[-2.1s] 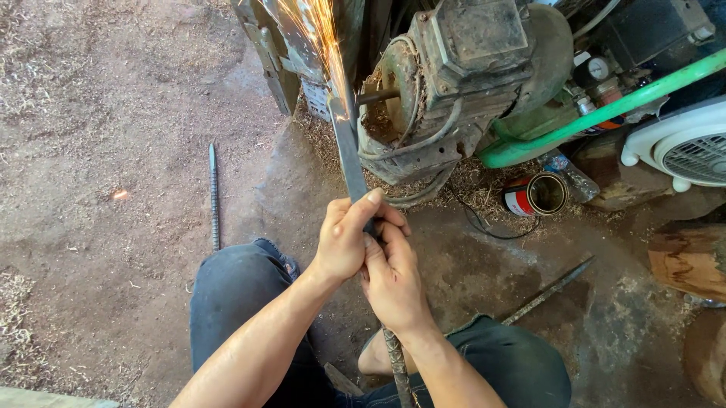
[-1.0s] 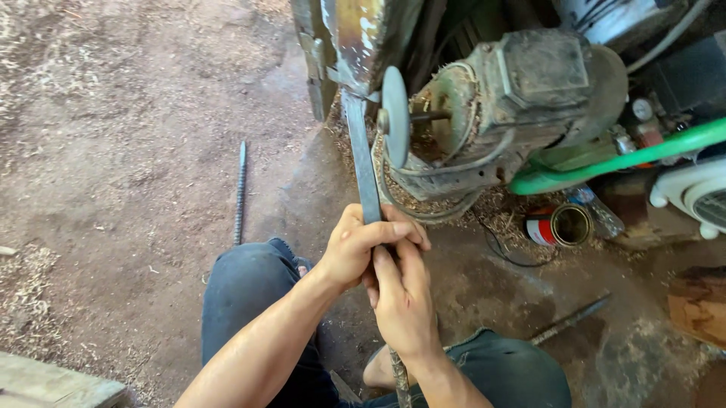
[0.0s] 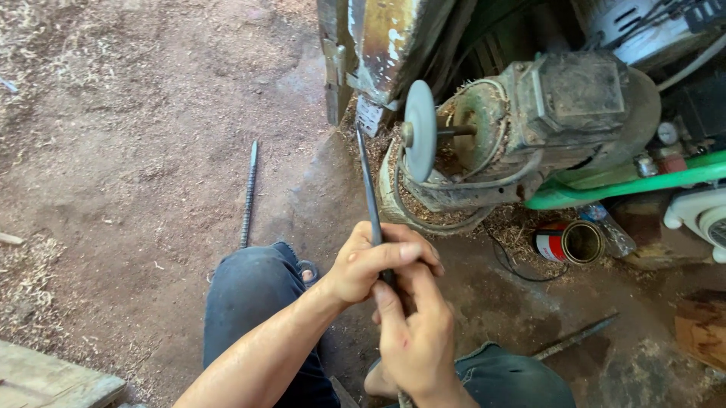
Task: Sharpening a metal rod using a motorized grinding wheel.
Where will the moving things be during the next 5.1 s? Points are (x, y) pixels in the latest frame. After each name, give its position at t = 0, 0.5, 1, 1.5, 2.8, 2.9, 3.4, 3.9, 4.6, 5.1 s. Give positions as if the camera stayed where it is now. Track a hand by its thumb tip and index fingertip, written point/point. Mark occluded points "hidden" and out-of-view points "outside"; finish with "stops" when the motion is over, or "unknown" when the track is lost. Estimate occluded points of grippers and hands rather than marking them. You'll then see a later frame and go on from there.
steel rebar rod with flattened chisel tip: (383, 263) (409, 264) (403, 266) (403, 275) (400, 269) (399, 268) (413, 259) (440, 253) (427, 247) (428, 255)
left hand: (408, 251)/(431, 260) (416, 205)/(429, 228) (414, 207)/(427, 232) (417, 216)/(428, 242) (414, 211)/(427, 234) (415, 211)/(428, 234) (425, 216)/(440, 242) (450, 213)/(459, 233) (433, 207)/(439, 226) (433, 217)/(439, 234)
right hand: (380, 281)/(385, 263) (417, 233)/(398, 230) (414, 236)/(396, 232) (414, 245)/(397, 238) (411, 240)/(398, 225) (411, 238)/(396, 230) (406, 281)/(415, 257) (452, 253)/(426, 251) (436, 248)/(411, 238) (437, 255)/(411, 239)

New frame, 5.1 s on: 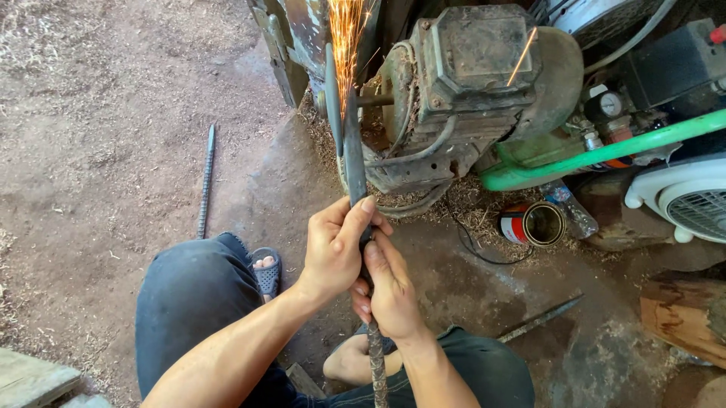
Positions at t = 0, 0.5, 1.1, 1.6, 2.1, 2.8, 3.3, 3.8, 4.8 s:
steel rebar rod with flattened chisel tip: (364, 244) (364, 245) (365, 239) (370, 249) (369, 257) (368, 246) (388, 259) (386, 254) (368, 259)
left hand: (367, 202)/(377, 221) (367, 206)/(377, 224) (367, 191)/(377, 210) (372, 209)/(382, 227) (372, 220)/(381, 237) (372, 207)/(381, 225) (398, 220)/(403, 239) (393, 214)/(403, 233) (369, 223)/(380, 242)
right hand: (373, 244)/(349, 227) (373, 249)/(350, 228) (372, 233)/(350, 211) (377, 250)/(354, 230) (377, 261)/(355, 239) (374, 248)/(353, 228) (400, 264)/(376, 263) (391, 263)/(380, 244) (370, 271)/(362, 250)

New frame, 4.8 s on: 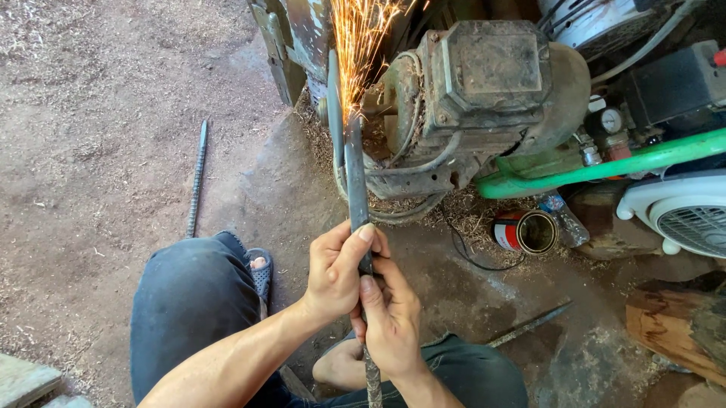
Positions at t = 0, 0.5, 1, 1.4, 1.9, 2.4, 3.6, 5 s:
steel rebar rod with flattened chisel tip: (364, 265) (386, 276) (392, 267) (376, 246) (368, 255) (368, 262) (367, 250) (369, 256)
left hand: (367, 229)/(377, 247) (386, 247)/(403, 251) (404, 222)/(409, 246) (385, 197)/(389, 224) (377, 213)/(385, 237) (375, 222)/(383, 246) (377, 210)/(382, 233) (379, 204)/(382, 227)
right hand: (366, 277)/(358, 255) (379, 300)/(388, 284) (403, 264)/(381, 268) (384, 243)/(366, 246) (374, 256)/(352, 250) (372, 263)/(352, 255) (372, 251)/(353, 244) (374, 243)/(354, 239)

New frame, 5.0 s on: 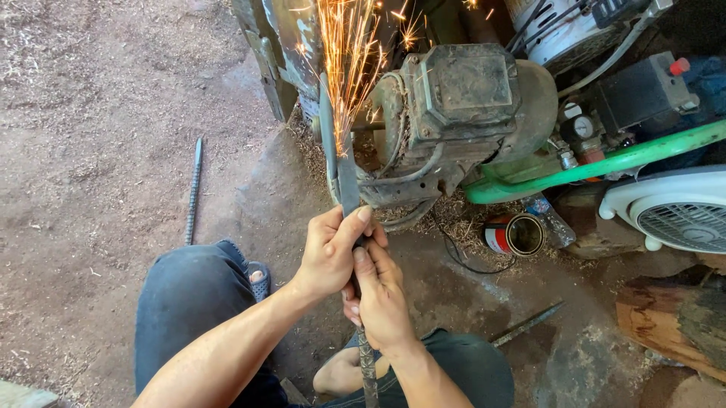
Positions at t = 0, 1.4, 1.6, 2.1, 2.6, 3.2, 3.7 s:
steel rebar rod with flattened chisel tip: (356, 261) (369, 276) (359, 269) (353, 266) (353, 267) (355, 266) (391, 274)
left hand: (363, 210)/(368, 232) (382, 232)/(384, 258) (368, 226)/(370, 251) (358, 228)/(363, 251) (360, 231)/(366, 251) (362, 228)/(371, 248) (366, 274)/(407, 278)
right hand: (360, 249)/(341, 245) (376, 276)/(356, 275) (366, 270)/(346, 270) (358, 269)/(338, 268) (358, 270)/(339, 269) (360, 267)/(339, 261) (407, 291)/(385, 295)

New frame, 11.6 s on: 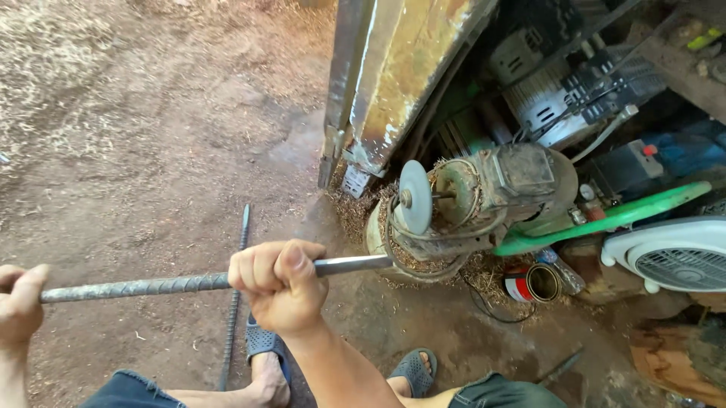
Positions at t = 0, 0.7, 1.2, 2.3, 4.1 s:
steel rebar rod with flattened chisel tip: (176, 284) (149, 305) (159, 322) (172, 333) outside
left hand: (39, 272)/(41, 276) (39, 262)/(48, 279) (102, 244)/(111, 264) (105, 246)/(101, 259) (266, 290)/(347, 262)
right hand: (304, 248)/(294, 286) (271, 348)/(277, 352) outside/(239, 404) outside outside/(430, 387)

